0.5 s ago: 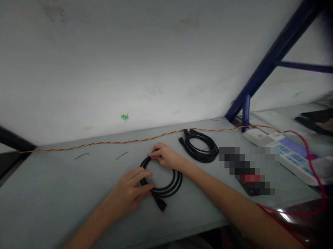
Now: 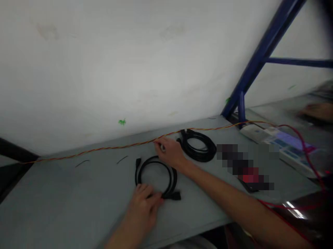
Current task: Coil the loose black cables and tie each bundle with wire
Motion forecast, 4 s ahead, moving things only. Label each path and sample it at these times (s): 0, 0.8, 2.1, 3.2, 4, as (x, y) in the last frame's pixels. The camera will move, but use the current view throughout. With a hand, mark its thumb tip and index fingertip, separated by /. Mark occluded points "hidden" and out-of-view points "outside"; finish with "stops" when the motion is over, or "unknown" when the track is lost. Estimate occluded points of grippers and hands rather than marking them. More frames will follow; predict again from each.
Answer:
left hand: (160, 197)/(164, 198) (165, 199)/(143, 168) (168, 193)/(154, 186) (144, 181)/(145, 165) (143, 189)/(147, 176)
right hand: (156, 145)/(154, 145) (158, 161)/(157, 161) (166, 160)/(165, 163) (178, 173)/(175, 161) (169, 166)/(168, 160)

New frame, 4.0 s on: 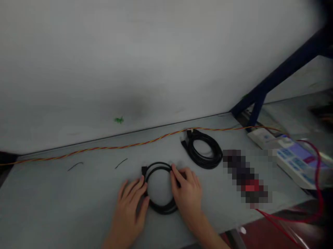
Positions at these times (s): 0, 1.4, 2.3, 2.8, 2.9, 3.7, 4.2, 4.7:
black twist tie: (121, 163) (166, 173) (164, 175) (162, 173) (156, 178) (152, 181) stops
left hand: (146, 199)/(150, 186) (162, 174)/(165, 174) (148, 195)/(139, 188) (146, 188)/(146, 185) (147, 188)/(147, 185) (148, 189)/(145, 180) (148, 188)/(145, 180) (144, 192)/(148, 181)
right hand: (173, 173)/(172, 165) (173, 176)/(170, 172) (174, 177)/(169, 175) (171, 179)/(164, 174) (169, 182)/(162, 177) (160, 182)/(158, 180) (154, 182)/(153, 178) (163, 181)/(155, 172)

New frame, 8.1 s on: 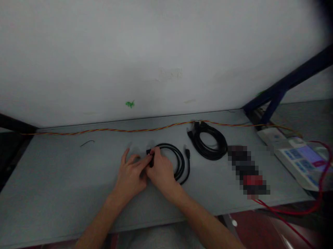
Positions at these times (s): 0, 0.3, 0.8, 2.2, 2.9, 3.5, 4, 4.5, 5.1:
left hand: (144, 171)/(155, 156) (143, 174)/(151, 156) (142, 164)/(145, 165) (144, 164)/(145, 163) (146, 162)/(146, 163) (147, 158)/(146, 161) (144, 160)/(142, 154) (147, 172)/(150, 162) (150, 175)/(154, 163)
right hand: (150, 160)/(150, 155) (149, 162)/(149, 155) (149, 166)/(149, 156) (151, 172)/(148, 164) (150, 174)/(146, 165) (149, 175)/(146, 165) (150, 176)/(148, 163) (148, 177)/(147, 168) (160, 180)/(153, 167)

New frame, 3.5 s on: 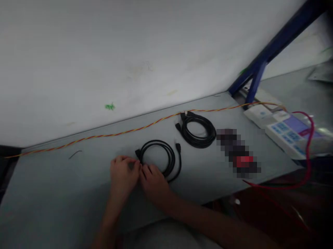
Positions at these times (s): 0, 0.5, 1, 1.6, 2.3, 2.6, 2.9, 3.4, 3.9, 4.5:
coiled black cable: (158, 161) (157, 160) (157, 160) (158, 160) (159, 162) (159, 163) (158, 164) (155, 162) (151, 162) (149, 164)
black twist tie: (75, 154) (75, 154) (75, 154) (75, 154) (75, 154) (75, 154) (75, 154) (75, 154) (75, 154) (83, 152)
left hand: (137, 160)/(137, 163) (131, 163)/(130, 158) (138, 175)/(140, 164) (141, 176)/(144, 164) unknown
right hand: (141, 176)/(138, 167) (143, 177)/(139, 165) (140, 179)/(139, 170) (152, 180)/(142, 168) unknown

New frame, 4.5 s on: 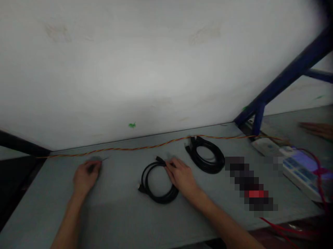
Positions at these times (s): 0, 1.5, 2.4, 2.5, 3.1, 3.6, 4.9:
coiled black cable: (160, 182) (161, 184) (171, 182) stops
black twist tie: (103, 160) (167, 163) (171, 172) (169, 171) (165, 168) (162, 164) (162, 163)
left hand: (101, 163)/(102, 163) (162, 167)/(166, 164) (162, 169)/(165, 166) (161, 168)/(165, 166) (163, 168)/(166, 165) (162, 167)/(163, 170) (162, 167)/(163, 170)
right hand: (167, 168)/(165, 163) (173, 163)/(169, 161) (177, 173)/(177, 178) (176, 173)/(176, 178) (168, 168)/(168, 173) (168, 170)/(166, 170) (169, 173)/(162, 166)

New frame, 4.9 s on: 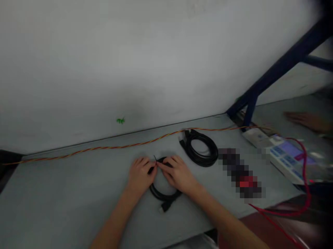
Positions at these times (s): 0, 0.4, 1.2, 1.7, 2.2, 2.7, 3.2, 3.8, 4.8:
left hand: (155, 165)/(156, 167) (150, 155)/(156, 151) (154, 158)/(155, 158) (157, 166)/(160, 165) (158, 159)/(157, 159) (158, 161)/(160, 160) (158, 160)/(160, 160) (156, 160)/(157, 158) (160, 211)/(165, 201)
right hand: (163, 170)/(156, 163) (164, 169)/(156, 162) (164, 167)/(158, 158) (164, 167)/(158, 159) (163, 166)/(158, 159) (163, 166)/(157, 158) (171, 161)/(165, 154) (161, 162)/(158, 158) (158, 168)/(156, 164)

